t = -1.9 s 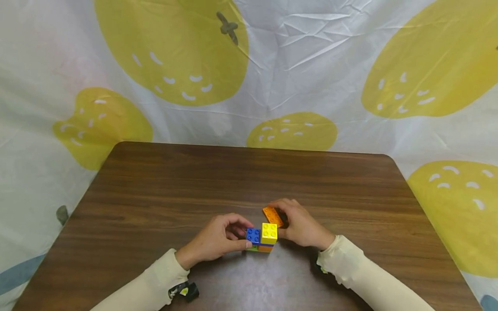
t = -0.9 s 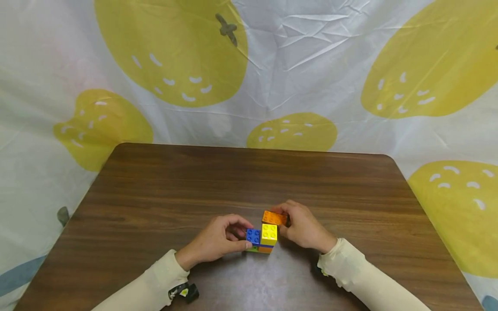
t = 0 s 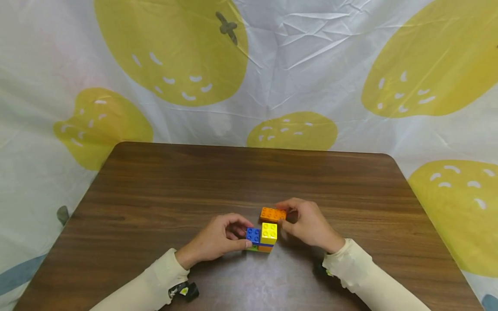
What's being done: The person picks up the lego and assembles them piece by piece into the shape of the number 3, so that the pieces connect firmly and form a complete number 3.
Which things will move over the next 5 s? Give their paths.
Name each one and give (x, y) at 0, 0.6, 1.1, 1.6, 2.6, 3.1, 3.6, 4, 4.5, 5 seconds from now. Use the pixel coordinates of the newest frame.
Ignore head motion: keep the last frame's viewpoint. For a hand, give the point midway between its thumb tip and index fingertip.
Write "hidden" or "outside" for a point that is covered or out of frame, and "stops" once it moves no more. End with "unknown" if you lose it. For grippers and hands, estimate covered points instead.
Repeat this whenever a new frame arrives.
flat orange 2x4 lego brick: (273, 214) (274, 213) (277, 211) (277, 210) (269, 221) (263, 226) stops
right hand: (279, 212) (281, 211) (283, 209) (284, 209) (275, 219) (271, 223) (269, 226) stops

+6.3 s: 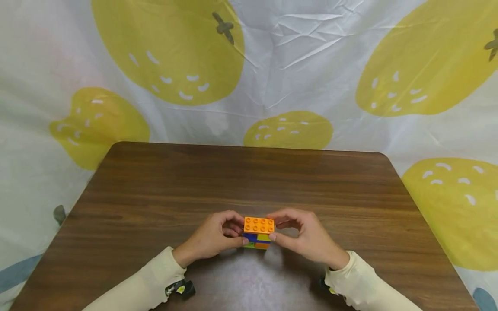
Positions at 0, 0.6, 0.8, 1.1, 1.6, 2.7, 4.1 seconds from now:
multicolored lego brick stack: (258, 241) (258, 241) (258, 241) (258, 241) (257, 241) (259, 232) (260, 219)
flat orange 2x4 lego brick: (259, 225) (259, 227) (259, 227) (259, 226) (259, 225) (259, 207) (256, 197)
left hand: (251, 229) (250, 230) (250, 231) (250, 230) (250, 230) (251, 219) (248, 205)
right hand: (270, 224) (270, 228) (270, 229) (270, 229) (269, 228) (270, 216) (270, 205)

